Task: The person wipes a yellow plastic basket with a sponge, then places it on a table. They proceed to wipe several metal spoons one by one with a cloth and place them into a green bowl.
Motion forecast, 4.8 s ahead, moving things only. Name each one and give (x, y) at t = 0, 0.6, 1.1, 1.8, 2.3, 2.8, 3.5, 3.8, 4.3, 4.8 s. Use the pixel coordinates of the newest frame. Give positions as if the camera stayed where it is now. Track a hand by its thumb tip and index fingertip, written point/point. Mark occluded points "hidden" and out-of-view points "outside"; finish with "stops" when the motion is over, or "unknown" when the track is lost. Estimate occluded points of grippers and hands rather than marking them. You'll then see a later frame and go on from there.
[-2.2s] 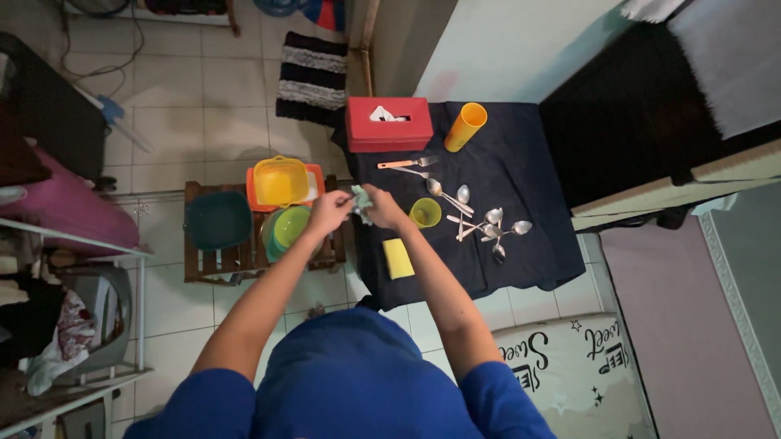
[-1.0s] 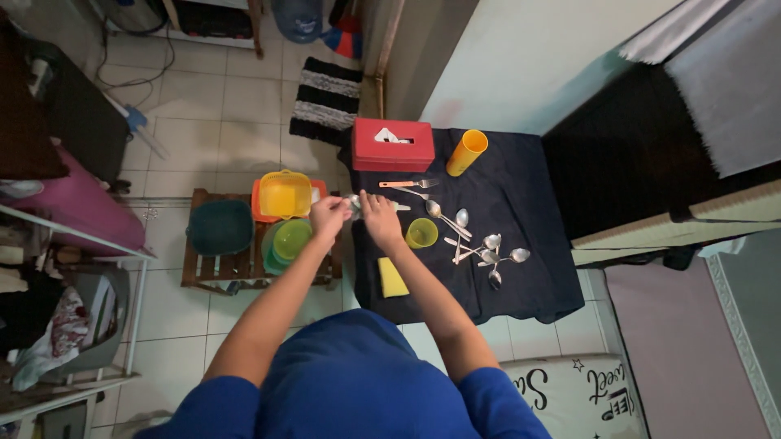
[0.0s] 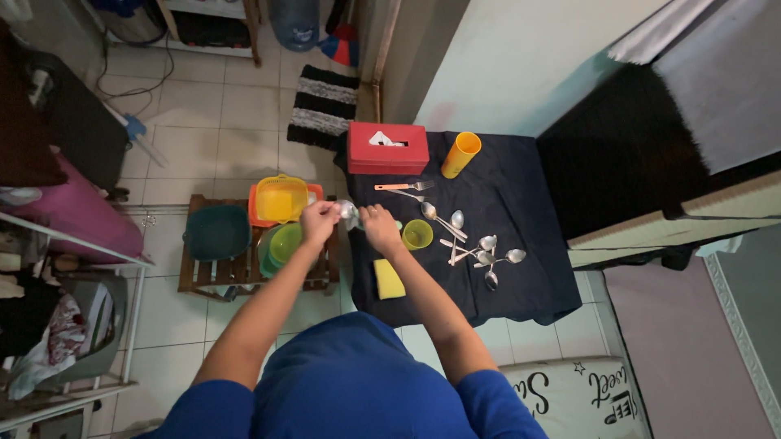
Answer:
left hand: (338, 206)/(334, 202) (321, 198)/(320, 193) (325, 200)/(324, 196) (331, 216)/(333, 215) (315, 203)/(315, 200) (329, 207)/(330, 205) (336, 205)/(334, 204) (325, 200)/(324, 200) (324, 195)/(321, 195) (325, 203)/(324, 203)

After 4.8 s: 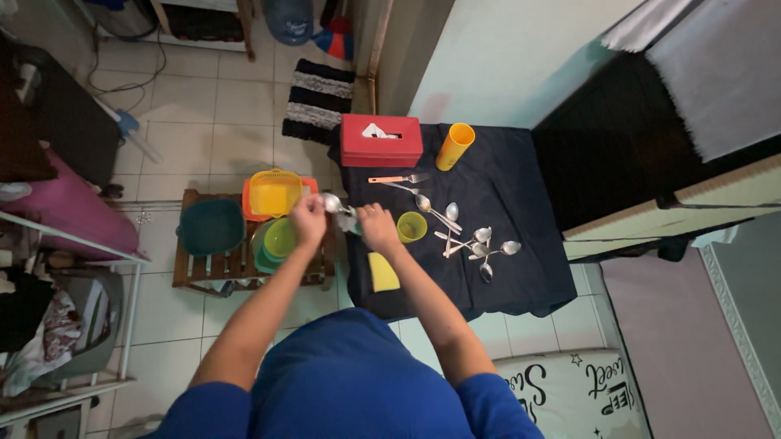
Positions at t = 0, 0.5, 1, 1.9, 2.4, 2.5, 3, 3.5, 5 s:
light green cloth: (348, 222) (352, 219) (346, 225) (344, 225) (350, 234) (352, 237) (352, 228) (366, 200) (340, 209)
metal spoon: (347, 210) (342, 208) (344, 213) (342, 211) (338, 199) (335, 200) (327, 206) (340, 209) (340, 219)
left hand: (319, 198)/(319, 198) (313, 201)/(312, 200) (317, 201)/(316, 201) (316, 197)/(317, 195) (335, 200)/(332, 203) (347, 204)/(343, 208) (328, 209)/(331, 210) (335, 220)/(339, 222) (334, 228)/(341, 225)
right hand: (363, 226)/(357, 212) (366, 222)/(361, 208) (358, 226)/(354, 215) (356, 231)/(355, 219) (353, 221)/(354, 221) (352, 224)/(352, 224) (367, 221)/(368, 213) (351, 226)/(342, 213) (353, 223)/(344, 203)

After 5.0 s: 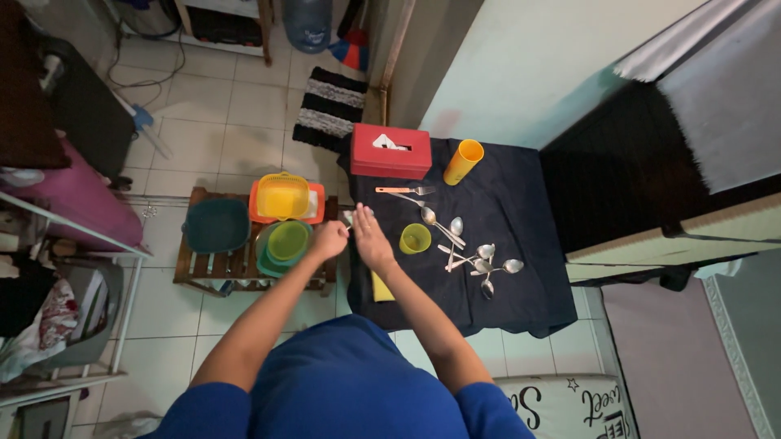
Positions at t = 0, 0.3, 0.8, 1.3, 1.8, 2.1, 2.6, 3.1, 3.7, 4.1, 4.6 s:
light green cloth: (350, 217) (360, 214) (372, 214) (355, 212) (359, 223) (356, 225) (361, 223) (372, 221) (326, 227) (302, 242) (291, 256)
metal spoon: (349, 227) (353, 226) (351, 225) (349, 223) (355, 234) (353, 233) (349, 232) (345, 230) (282, 224) (267, 247) (266, 261)
left hand: (343, 236)/(350, 234) (345, 236)/(353, 235) (347, 237)/(351, 239) (342, 234)/(349, 230) (351, 240)/(358, 239) (350, 239)/(356, 239) (358, 242)/(362, 245) (341, 245)/(345, 244) (286, 236)/(286, 230) (263, 242)/(272, 248) (271, 257)/(266, 263)
right hand: (362, 232)/(354, 211) (369, 226)/(367, 204) (359, 229)/(353, 207) (363, 229)/(358, 207) (375, 228)/(369, 202) (369, 219)/(374, 199) (373, 211)/(376, 211) (381, 201)/(382, 201) (330, 204)/(330, 204) (300, 222)/(303, 224) (296, 236)/(299, 237)

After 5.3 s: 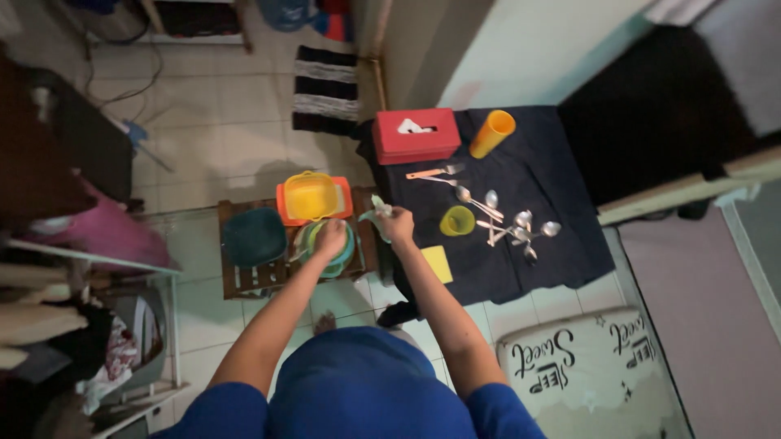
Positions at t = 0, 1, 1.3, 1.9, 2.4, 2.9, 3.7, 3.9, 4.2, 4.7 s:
light green cloth: (377, 213) (500, 246) (515, 247) (513, 256) (535, 241) (517, 187) (425, 215) (425, 209) (417, 214) (429, 210)
metal spoon: (492, 216) (492, 216) (492, 216) (489, 222) (513, 231) (485, 198) (428, 235) (426, 233) (423, 234) (431, 233)
left hand: (343, 220)/(342, 225) (489, 239)/(488, 233) (488, 240)/(482, 235) (490, 243)/(482, 240) (511, 248)/(504, 247) (483, 224)/(480, 219) (429, 254)/(427, 246) (429, 260)/(425, 253) (428, 251)/(423, 244) (436, 253)/(433, 246)
right hand: (377, 211)/(387, 208) (504, 228)/(505, 227) (518, 231)/(518, 229) (519, 235)/(518, 234) (546, 215)/(542, 221) (521, 190)/(530, 179) (431, 209)/(445, 201) (431, 206)/(446, 197) (424, 208)/(440, 199) (433, 204)/(446, 196)

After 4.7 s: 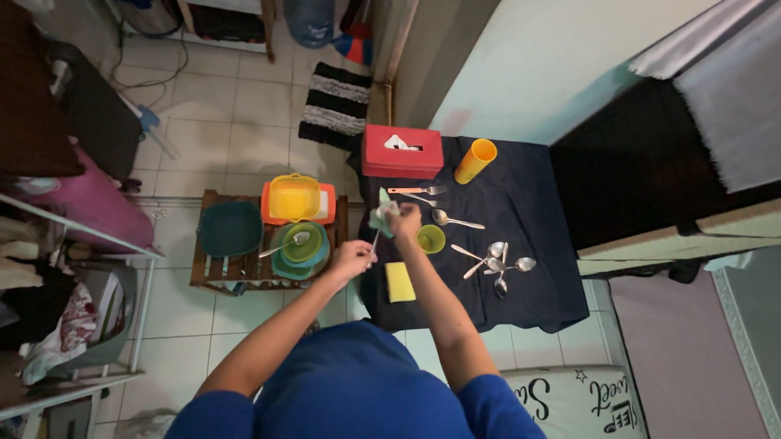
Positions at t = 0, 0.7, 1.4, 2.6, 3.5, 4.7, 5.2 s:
light green cloth: (382, 215) (353, 212) (357, 214) (364, 217) (361, 215) (355, 208) (354, 209)
metal spoon: (377, 237) (366, 220) (358, 220) (354, 211) (346, 206) (346, 202) (357, 208)
left hand: (375, 256)/(374, 249) (370, 254)/(368, 248) (356, 220)/(352, 220) (326, 207)/(324, 203) (314, 203)/(312, 200) (316, 198)/(314, 195) (331, 204)/(329, 202)
right hand: (386, 210)/(402, 204) (359, 215)/(360, 206) (367, 217)/(371, 197) (378, 220)/(370, 197) (374, 213)/(370, 205) (368, 209)/(362, 202) (362, 212)/(351, 205)

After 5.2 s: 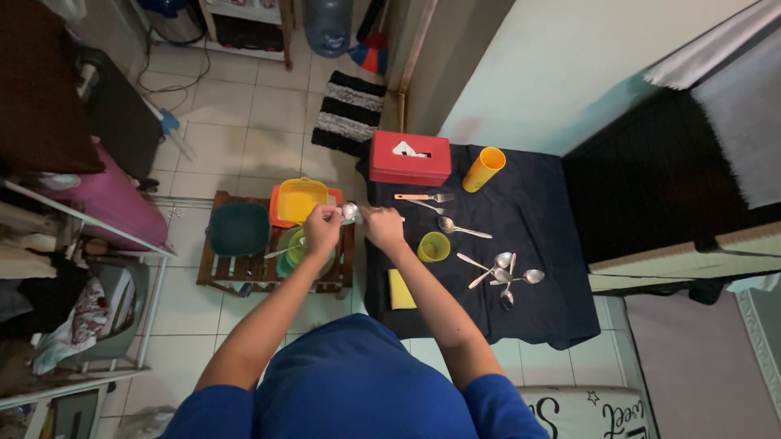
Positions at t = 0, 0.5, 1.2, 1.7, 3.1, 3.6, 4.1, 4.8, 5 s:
metal spoon: (365, 215) (352, 210) (362, 215) (355, 215) (362, 215) (346, 208) (361, 215) (351, 212) (361, 216)
left hand: (339, 210)/(337, 208) (321, 204)/(320, 201) (335, 210)/(332, 209) (324, 211)/(323, 210) (332, 211)/(329, 211) (312, 201)/(310, 199) (330, 208)/(327, 207) (320, 208)/(319, 207) (335, 211)/(333, 210)
right hand: (369, 219)/(359, 211) (385, 218)/(378, 212) (368, 220)/(361, 216) (384, 225)/(380, 222) (365, 219)/(361, 213) (377, 219)/(370, 209) (363, 218)/(361, 214) (378, 219)/(370, 207) (365, 221)/(359, 213)

